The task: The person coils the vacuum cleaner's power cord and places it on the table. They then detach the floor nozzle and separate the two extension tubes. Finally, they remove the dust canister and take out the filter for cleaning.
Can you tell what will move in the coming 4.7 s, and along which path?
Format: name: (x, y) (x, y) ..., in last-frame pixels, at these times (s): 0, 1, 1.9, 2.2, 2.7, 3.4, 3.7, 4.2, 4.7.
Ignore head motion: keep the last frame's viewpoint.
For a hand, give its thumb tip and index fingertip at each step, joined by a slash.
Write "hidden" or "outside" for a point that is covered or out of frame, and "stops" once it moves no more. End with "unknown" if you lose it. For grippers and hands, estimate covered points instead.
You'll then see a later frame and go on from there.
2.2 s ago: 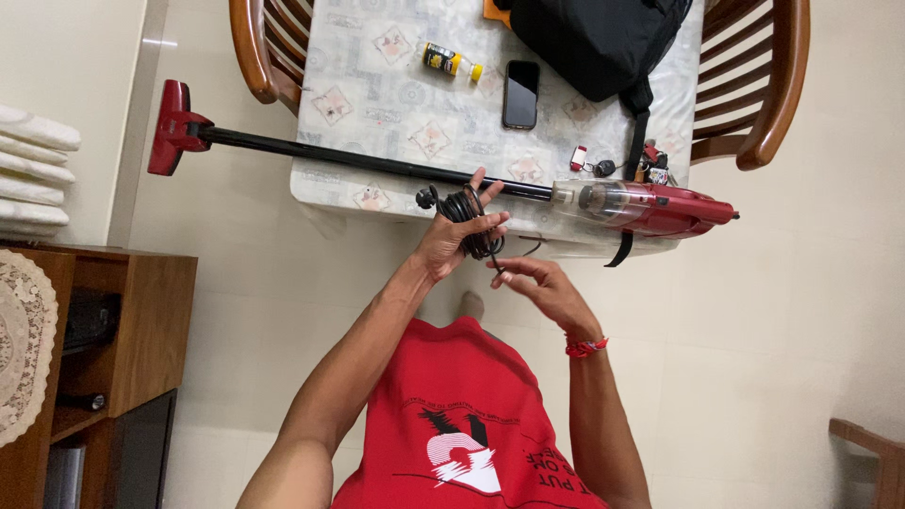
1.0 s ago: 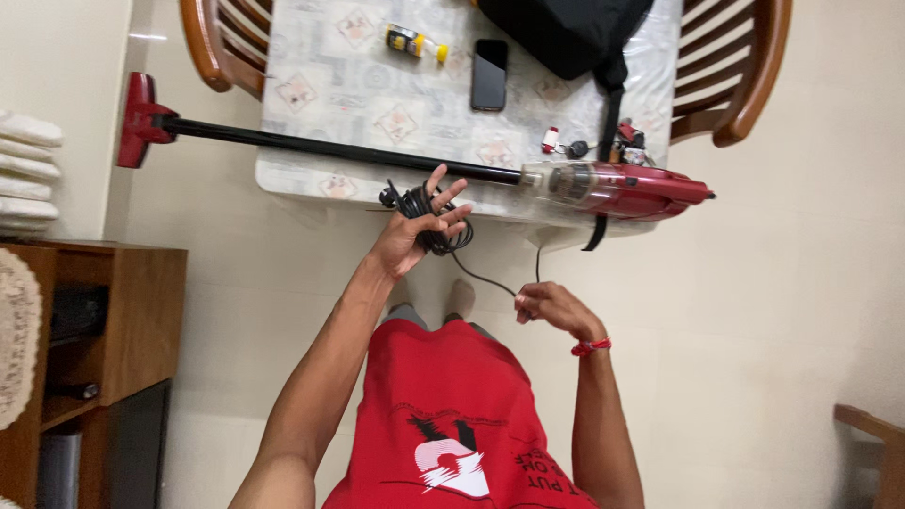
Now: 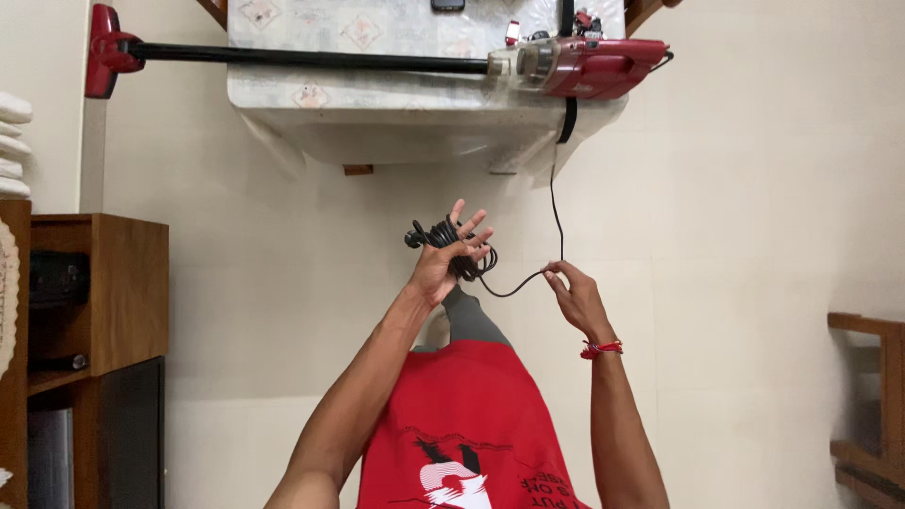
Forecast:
black power cord: (457, 247) (560, 240) (667, 208) (604, 222) (574, 238) (566, 231) (582, 234) (573, 236) (454, 288)
left hand: (469, 250)/(457, 200) (592, 239)/(569, 199) (676, 219)/(647, 167) (639, 227)/(613, 176) (592, 236)/(566, 199) (585, 225)/(554, 205) (601, 237)/(588, 227) (594, 227)/(565, 201) (468, 288)/(438, 246)
right hand: (547, 271)/(546, 269) (626, 256)/(624, 257) (808, 322)/(834, 338) (690, 259)/(694, 284) (649, 192)/(644, 180) (631, 106)/(623, 109) (645, 116)/(646, 136) (653, 141)/(639, 153) (513, 256)/(481, 225)

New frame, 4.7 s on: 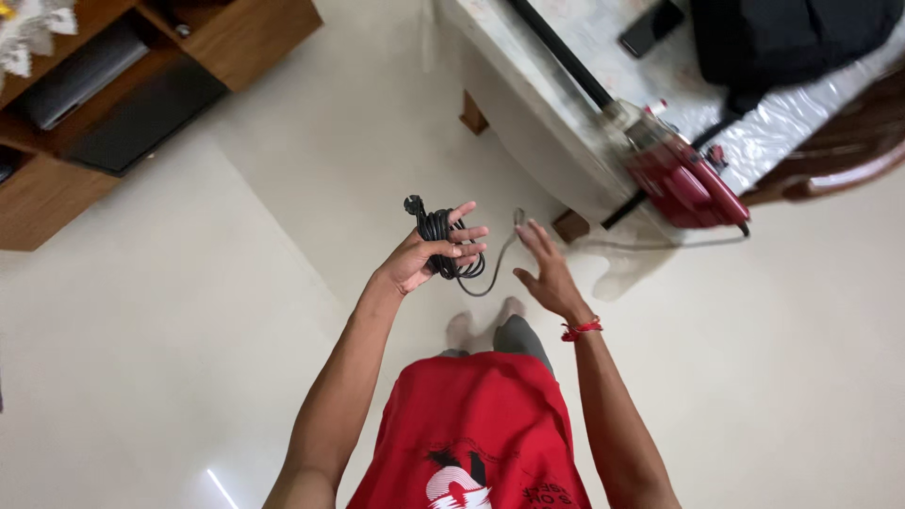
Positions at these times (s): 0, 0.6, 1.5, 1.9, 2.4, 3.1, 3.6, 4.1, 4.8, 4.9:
black power cord: (447, 243) (312, 157) outside outside outside (580, 25) (620, 65) (674, 79) (689, 140) (687, 151)
left hand: (455, 253)/(470, 204) (311, 154)/(328, 119) outside outside outside outside/(622, 33) (645, 67)/(645, 102) (694, 85)/(697, 119) (729, 118)/(728, 153) (726, 132)/(724, 160)
right hand: (514, 273)/(517, 226) (455, 187)/(462, 193) outside outside (499, 20)/(504, 19) (621, 85)/(617, 98) (694, 82)/(684, 89) (689, 72)/(707, 77) (626, 206)/(627, 203) (634, 220)/(638, 221)

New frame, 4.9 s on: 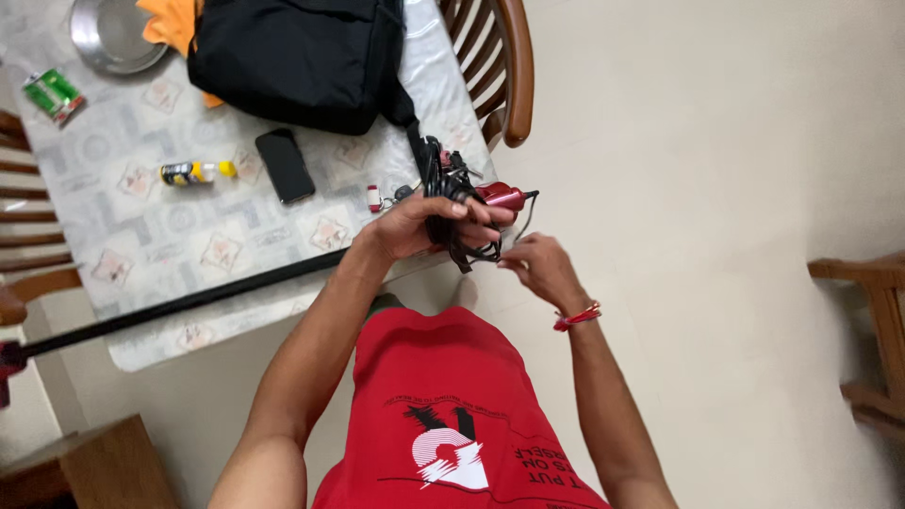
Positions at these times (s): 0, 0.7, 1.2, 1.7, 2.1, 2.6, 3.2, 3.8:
black power cord: (457, 212) (504, 249) (515, 232) (536, 241) (567, 225) (581, 162) (558, 196) (543, 175)
left hand: (456, 207)/(484, 216) (518, 241)/(534, 237) (505, 205)/(523, 199) (504, 211)/(547, 205) (534, 261)/(541, 265) (521, 164)/(522, 156) (549, 198)/(575, 186) (543, 182)/(525, 175)
right hand: (502, 265)/(504, 260) (546, 212)/(551, 206) (527, 249)/(540, 216) (536, 259)/(542, 241) (579, 234)/(568, 227) (595, 168)/(584, 168) (570, 201)/(558, 206) (550, 191)/(568, 155)

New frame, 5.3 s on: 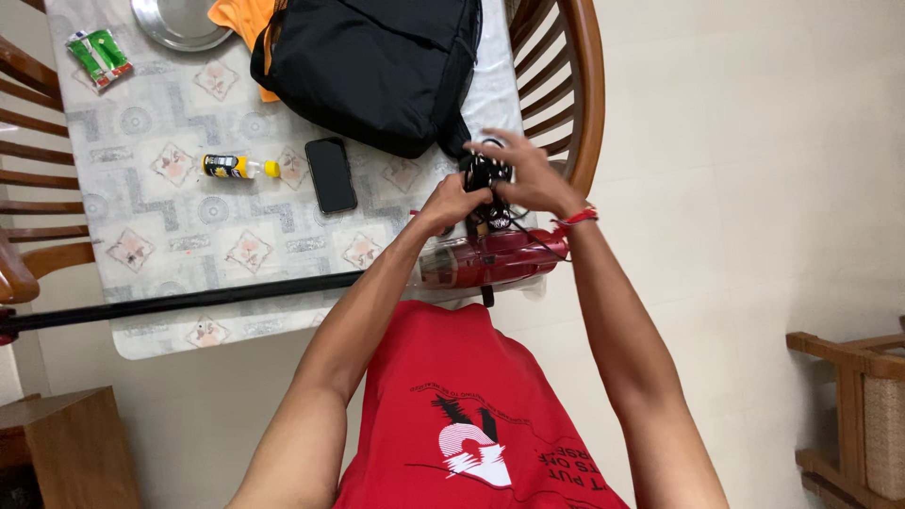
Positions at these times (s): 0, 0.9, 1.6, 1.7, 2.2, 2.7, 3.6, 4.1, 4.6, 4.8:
black power cord: (485, 173) (478, 181) (470, 192) stops
red vacuum cleaner body: (488, 259) (468, 258) (461, 265) (466, 269) (475, 279) (487, 263) (462, 260) (473, 262) stops
black extension tube: (198, 298) (198, 298) (198, 298) (198, 298) (198, 298) (192, 315) (176, 321) (157, 323) (151, 319) (135, 328)
red floor nozzle: (6, 325) (6, 325) (6, 325) (6, 325) (6, 325) outside outside outside outside outside
left hand: (488, 195)/(486, 196) (469, 192)/(474, 197) (449, 208)/(407, 177) (430, 207)/(390, 180) (385, 227)/(349, 198) (391, 287)/(370, 249) (375, 291)/(366, 270) (378, 289)/(370, 268) (381, 285)/(364, 267) (381, 286)/(362, 272)
right hand: (499, 188)/(465, 149) (462, 279)/(461, 255) (473, 246)/(473, 225) (472, 248)/(472, 227) (465, 252)/(462, 235) (407, 284)/(406, 248) (384, 292)/(399, 253) (392, 296)/(405, 252) stops

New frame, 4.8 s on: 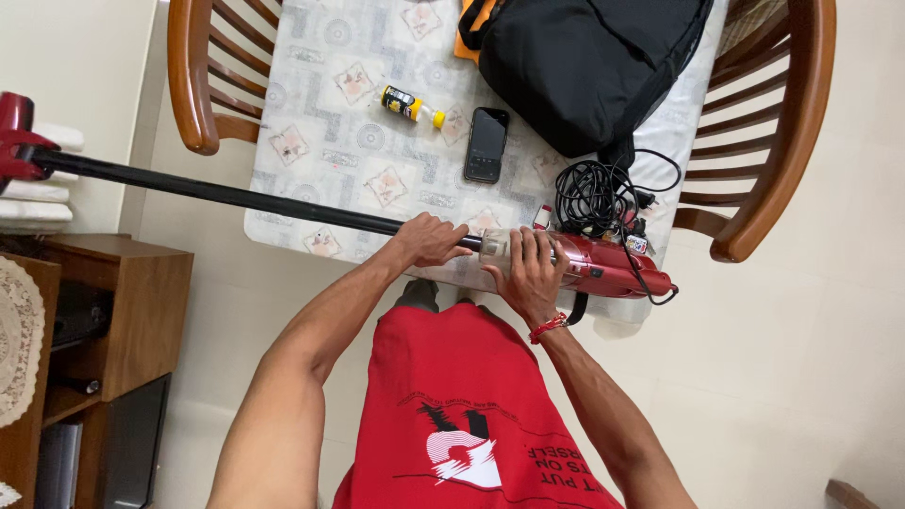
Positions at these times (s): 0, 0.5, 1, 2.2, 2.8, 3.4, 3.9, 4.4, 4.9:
black extension tube: (260, 201) (275, 205) (276, 210) (286, 208) (284, 217) (255, 195) (283, 211) (308, 209) (366, 232)
red floor nozzle: (17, 144) (41, 153) (42, 167) (58, 158) (73, 232) outside (28, 165) (53, 158) (114, 233)
left hand: (470, 253)/(455, 235) (469, 255)/(455, 233) (470, 255)/(454, 237) (464, 254)/(449, 234) (434, 206)/(418, 201) (446, 243)/(431, 222) (470, 255)/(458, 232) (479, 257)/(476, 229) (414, 239)/(410, 208)
right hand: (483, 265)/(517, 233) (484, 265)/(517, 231) (483, 262)/(514, 230) (480, 261)/(511, 227) (479, 249)/(508, 217) (474, 251)/(497, 218) (472, 248)/(474, 231) (488, 253)/(487, 232) (554, 264)/(551, 243)

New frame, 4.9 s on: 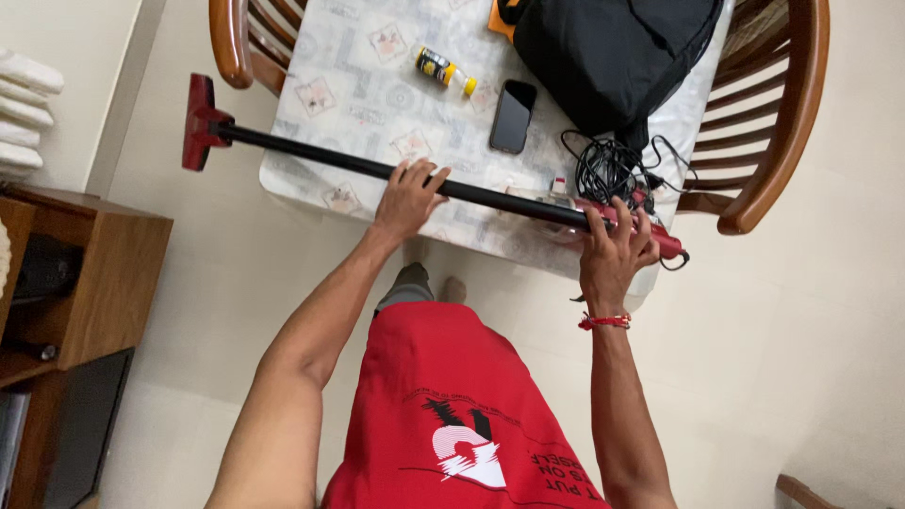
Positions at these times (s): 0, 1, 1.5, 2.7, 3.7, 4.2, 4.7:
black extension tube: (417, 180) (435, 203) (436, 210) (604, 208) (599, 201) (587, 188) (582, 172)
red floor nozzle: (204, 123) (205, 133) (211, 145) (370, 145) (369, 152) (365, 141) (374, 106)
left hand: (446, 201)/(447, 169) (353, 189)/(350, 166) (348, 192)/(355, 175) (399, 185)/(403, 143) (398, 194)/(401, 149) (396, 182)/(400, 139) (407, 152)/(411, 109)
right hand: (587, 231)/(588, 209) (489, 228)/(495, 214) (399, 214)/(410, 189) (527, 203)/(532, 185) (413, 185)/(414, 157) (407, 170)/(414, 144) (415, 147)/(437, 136)

